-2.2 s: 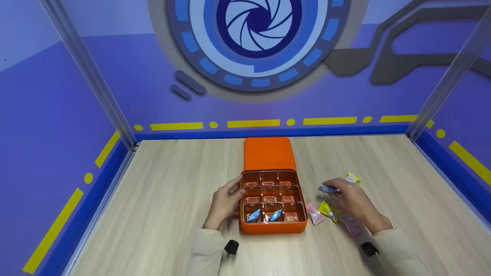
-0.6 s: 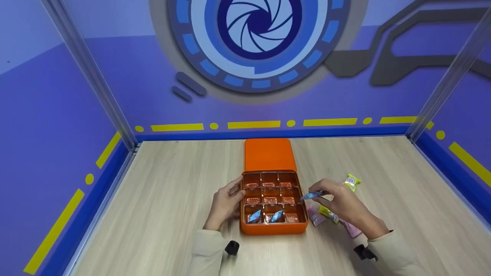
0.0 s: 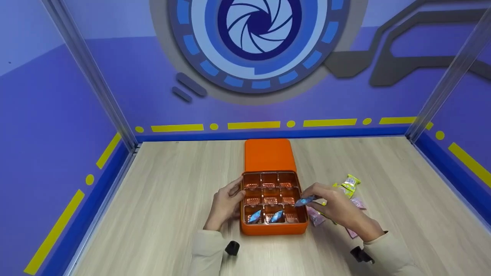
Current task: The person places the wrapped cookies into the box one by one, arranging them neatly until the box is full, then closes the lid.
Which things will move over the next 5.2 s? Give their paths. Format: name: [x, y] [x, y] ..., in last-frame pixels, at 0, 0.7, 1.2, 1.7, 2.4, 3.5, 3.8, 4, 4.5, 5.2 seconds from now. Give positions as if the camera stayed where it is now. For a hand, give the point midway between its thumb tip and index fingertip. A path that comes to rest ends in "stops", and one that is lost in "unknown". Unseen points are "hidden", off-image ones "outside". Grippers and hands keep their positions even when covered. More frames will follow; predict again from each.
blue wrapped cookie: [305, 202] [300, 206] [299, 209] [297, 211] [296, 215] [292, 214] stops
right hand: [307, 205] [303, 210] [301, 213] [300, 215] [299, 216] [300, 216] [299, 216] [299, 214] [306, 206] [316, 201]

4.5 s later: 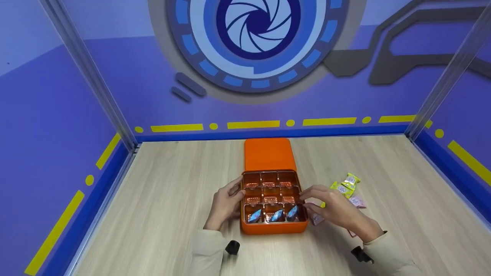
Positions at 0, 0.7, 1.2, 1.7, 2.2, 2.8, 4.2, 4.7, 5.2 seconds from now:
pink wrapped cookie: [317, 218] [317, 218] [317, 218] [317, 218] [317, 216] [316, 215] [317, 203] [316, 197] [314, 191]
right hand: [306, 205] [316, 200] [321, 202] [318, 209] [312, 220] [314, 217] [316, 208] [317, 201] [315, 195]

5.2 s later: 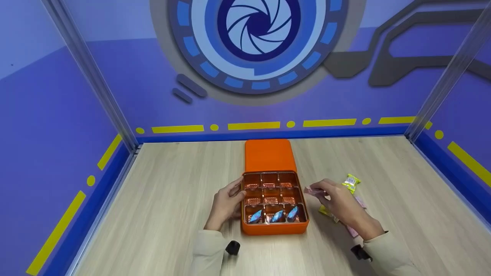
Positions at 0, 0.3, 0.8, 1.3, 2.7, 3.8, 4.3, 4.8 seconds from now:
pink wrapped cookie: [314, 192] [311, 189] [304, 187] [297, 186] [270, 187] [259, 193] [257, 195] [255, 197]
right hand: [315, 196] [312, 193] [305, 190] [299, 189] [273, 189] [261, 194] [257, 196] [256, 198]

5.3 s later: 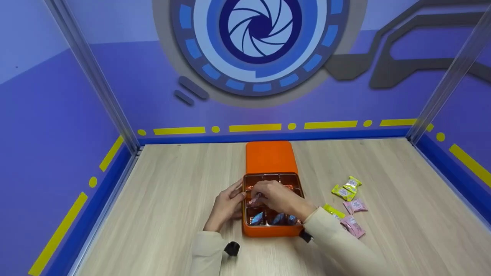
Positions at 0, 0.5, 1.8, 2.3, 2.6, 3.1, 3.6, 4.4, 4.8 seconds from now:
right hand: [255, 202] [255, 203] [263, 199] [276, 195] [283, 195] [295, 194] [306, 195] [324, 195] [335, 194]

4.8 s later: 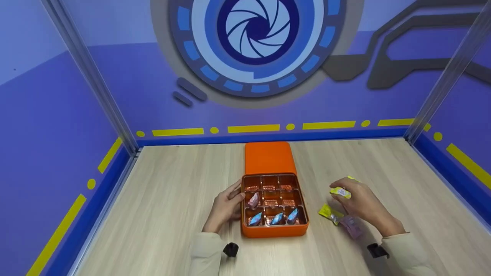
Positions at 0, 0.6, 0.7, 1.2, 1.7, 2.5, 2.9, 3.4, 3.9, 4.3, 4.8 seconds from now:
pink wrapped cookie: [353, 206] [353, 206] [353, 206] [355, 206] [354, 206] [355, 206] [356, 204] [354, 201] [348, 198] [342, 196] [334, 192]
right hand: [333, 195] [345, 200] [347, 202] [351, 209] [353, 211] [351, 209] [349, 208] [350, 204] [346, 201] [341, 199] [332, 197]

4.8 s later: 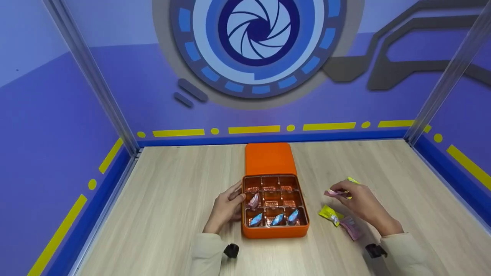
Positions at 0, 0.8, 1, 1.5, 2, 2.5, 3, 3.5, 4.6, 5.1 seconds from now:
pink wrapped cookie: [335, 193] [323, 189] [320, 189] [312, 188] [304, 188] [296, 189] [290, 190] [288, 191] [277, 198] [273, 199]
right hand: [332, 198] [323, 193] [319, 193] [311, 193] [302, 193] [295, 193] [289, 194] [286, 194] [276, 200] [273, 202]

